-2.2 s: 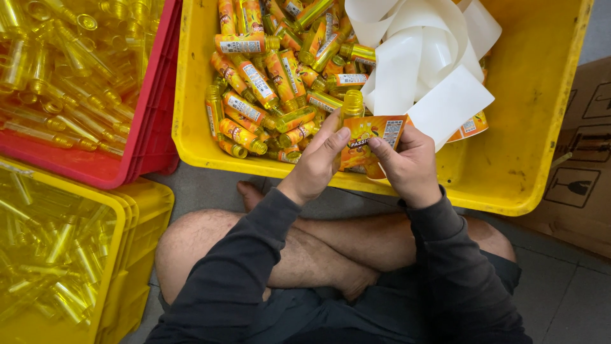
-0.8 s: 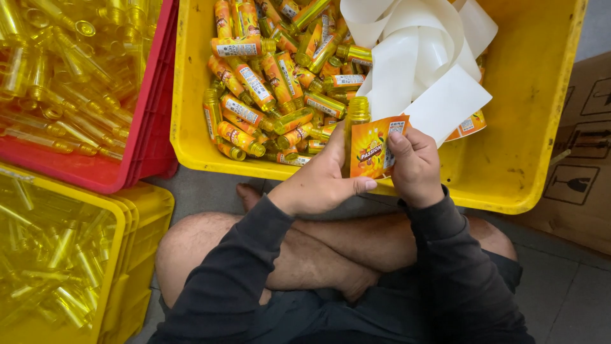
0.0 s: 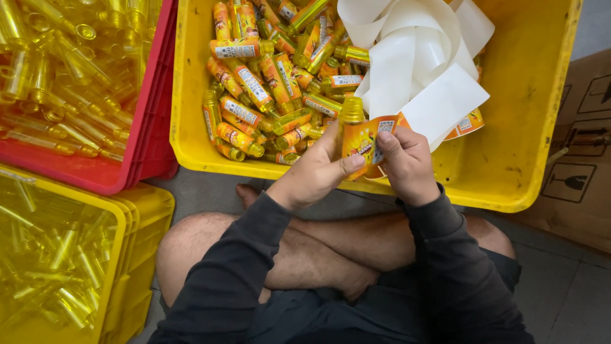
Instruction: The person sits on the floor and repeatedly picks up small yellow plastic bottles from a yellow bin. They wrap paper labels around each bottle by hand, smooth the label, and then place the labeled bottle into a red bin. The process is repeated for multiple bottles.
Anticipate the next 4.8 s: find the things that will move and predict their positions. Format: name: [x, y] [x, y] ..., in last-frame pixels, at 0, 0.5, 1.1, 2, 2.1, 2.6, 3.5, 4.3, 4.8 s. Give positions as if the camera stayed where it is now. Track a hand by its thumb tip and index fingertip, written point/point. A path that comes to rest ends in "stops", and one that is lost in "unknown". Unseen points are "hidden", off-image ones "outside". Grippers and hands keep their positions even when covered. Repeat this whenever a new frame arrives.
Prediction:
small yellow plastic bottle: [353, 134] [363, 138] [363, 135] [333, 132] [331, 134] [291, 100] [261, 54] stops
orange printed label: [368, 144] [368, 146] [368, 140] [340, 132] [337, 135] [296, 97] [257, 55] stops
orange printed label: hidden hidden hidden hidden hidden hidden [373, 130] [359, 129] [355, 138]
long white label backing strip: [416, 62] [416, 62] [416, 62] [416, 62] [416, 62] [416, 62] [413, 57] [407, 60] [402, 62]
left hand: [362, 161]/[367, 118] [366, 171]/[364, 136] [369, 158]/[363, 132] [343, 133]/[339, 116] [341, 130]/[334, 120] [312, 104]/[271, 73] [345, 149]/[341, 103] [353, 148]/[357, 135] [346, 154]/[355, 146]
right hand: [390, 137]/[379, 153] [389, 137]/[377, 149] [367, 140]/[369, 136] [353, 154]/[361, 124] [354, 155]/[358, 126] [378, 130]/[387, 110] [385, 138]/[418, 106] [364, 141]/[364, 130] [361, 143]/[360, 133]

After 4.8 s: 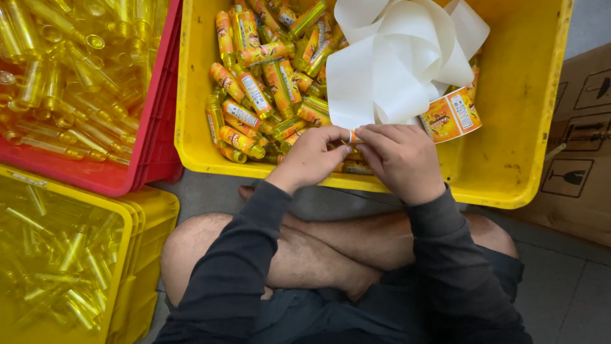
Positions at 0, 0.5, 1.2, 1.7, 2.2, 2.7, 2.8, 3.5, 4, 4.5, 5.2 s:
small yellow plastic bottle: hidden hidden hidden hidden hidden hidden hidden outside [312, 225] [292, 260] [233, 60]
orange printed label: [354, 137] [362, 145] [336, 159] [140, 117] [86, 133] [274, 186] [300, 198] outside outside outside [303, 83]
long white label backing strip: [401, 61] [398, 61] [401, 48] stops
left hand: [346, 152]/[355, 145] [348, 149]/[358, 142] [314, 150]/[302, 116] [120, 153]/[80, 126] [61, 140]/[62, 142] [61, 155]/[45, 154] [47, 173]/[47, 165] outside [306, 258]/[306, 234] [286, 283]/[289, 265] [235, 86]/[227, 46]
right hand: [360, 141]/[359, 132] [371, 142]/[360, 140] [334, 172]/[363, 159] [173, 135]/[171, 138] [100, 146]/[97, 142] [276, 207]/[280, 214] [299, 223]/[301, 231] outside outside outside [314, 97]/[317, 86]

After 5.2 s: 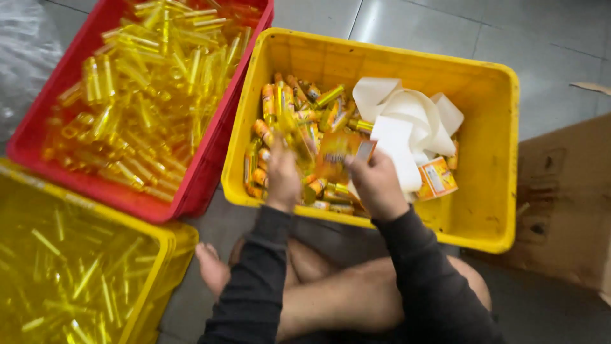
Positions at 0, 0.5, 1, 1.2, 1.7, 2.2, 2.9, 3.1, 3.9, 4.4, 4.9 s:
small yellow plastic bottle: [295, 140] [320, 132] [326, 124] [324, 125] [328, 123] [332, 128] [334, 125] [336, 132] [344, 138] [345, 136] [335, 140]
orange printed label: [344, 156] [356, 151] [353, 146] [352, 146] [351, 145] [350, 146] [349, 141] [351, 144] [350, 144] [351, 139] [340, 143]
left hand: [294, 156]/[292, 131] [321, 150]/[325, 137] [328, 135]/[334, 130] [324, 140]/[335, 128] [328, 140]/[343, 129] [328, 144]/[343, 133] [346, 154]/[348, 135] [357, 179]/[347, 140] [352, 163]/[355, 140] [352, 168]/[355, 149] [337, 155]/[336, 146]
right hand: [351, 165]/[352, 158] [360, 165]/[364, 159] [361, 156]/[364, 156] [358, 156]/[362, 155] [355, 155]/[360, 154] [355, 155]/[360, 155] [359, 152]/[358, 155] [369, 151]/[362, 160] [366, 152]/[361, 161] [357, 152]/[361, 151] [340, 167]/[347, 149]

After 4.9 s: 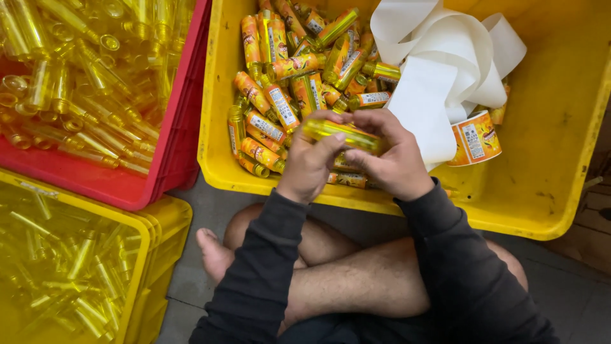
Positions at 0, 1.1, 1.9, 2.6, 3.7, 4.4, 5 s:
small yellow plastic bottle: [342, 135] [274, 105] stops
orange printed label: [349, 137] [272, 108] stops
orange printed label: hidden [387, 149] [386, 141] [480, 101] [241, 131] [105, 139] [404, 154]
long white label backing strip: [442, 75] [437, 69] [432, 64] [419, 77] [445, 61] stops
left hand: [342, 136]/[340, 122] [378, 157]/[380, 142] [372, 157]/[389, 142] [360, 154]/[366, 123] [184, 157]/[163, 131] [158, 107]/[161, 105] [195, 110]/[197, 92]
right hand: [346, 151]/[355, 124] [424, 160]/[492, 86] [382, 153]/[379, 129] [515, 99]/[497, 96] [254, 140]/[253, 135] [117, 144]/[111, 137] [414, 174]/[408, 127]

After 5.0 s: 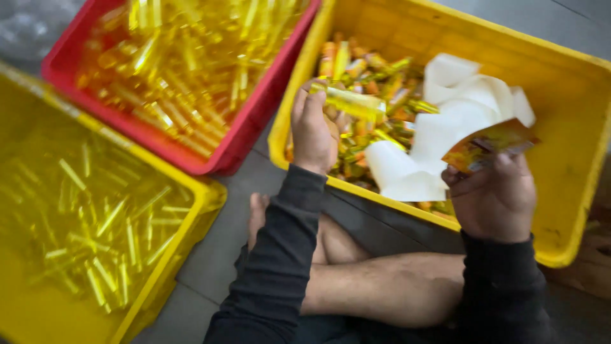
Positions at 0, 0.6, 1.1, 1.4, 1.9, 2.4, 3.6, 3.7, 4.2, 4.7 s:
small yellow plastic bottle: [350, 101] [424, 137] [439, 132] [454, 128] [456, 123] [455, 124] [455, 126] [456, 126] [459, 130] [457, 133]
orange printed label: [490, 146] [478, 155] [472, 149] stops
left hand: [320, 95]/[325, 84] [435, 151]/[411, 115] [428, 140]/[434, 122] [457, 130]/[449, 122] [456, 127]/[446, 120] [451, 126]/[443, 119] [445, 136]/[452, 123] [446, 136]/[455, 122] [465, 168]/[461, 124] [455, 141]/[459, 128]
right hand: [500, 159]/[494, 129] [481, 159]/[477, 148] [471, 149]/[469, 140] [469, 149]/[469, 142] [468, 146]/[468, 141] [466, 146]/[464, 141] [465, 145]/[465, 140] [465, 145]/[464, 140] [465, 146]/[463, 142] [464, 146]/[459, 144]

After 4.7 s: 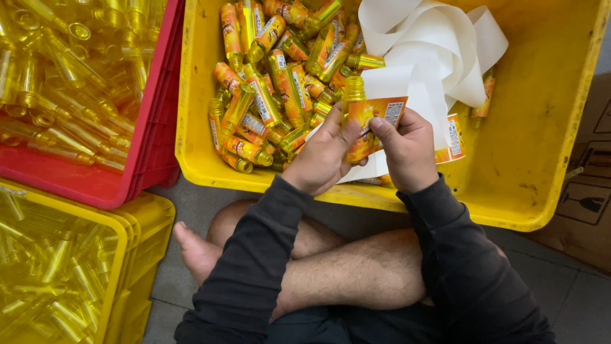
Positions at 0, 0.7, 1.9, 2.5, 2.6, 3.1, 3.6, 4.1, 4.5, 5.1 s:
small yellow plastic bottle: [355, 113] [355, 113] [346, 121] [297, 94] [251, 63] [247, 54] stops
orange printed label: [375, 124] [369, 123] [354, 127] [304, 89] [246, 54] [241, 50] stops
orange printed label: hidden hidden hidden hidden hidden hidden [371, 95] [382, 110] [377, 131] [548, 78]
long white label backing strip: [425, 61] [425, 61] [425, 61] [425, 61] [425, 61] [427, 75] [437, 68] [436, 74] [428, 79] [424, 86]
left hand: [354, 123]/[364, 98] [364, 135]/[364, 98] [350, 122]/[351, 107] [316, 94]/[293, 80] [296, 85]/[221, 71] [346, 140]/[342, 104] [346, 129]/[351, 110] [365, 129]/[370, 129] [361, 144]/[373, 137] [349, 132]/[342, 97]
right hand: [375, 121]/[373, 116] [384, 116]/[376, 113] [348, 142]/[366, 110] [391, 115]/[390, 109] [398, 120]/[403, 109] [385, 135]/[388, 122] [385, 137]/[424, 82] [367, 132]/[372, 116] [378, 136]/[371, 132] [543, 102]/[538, 98]

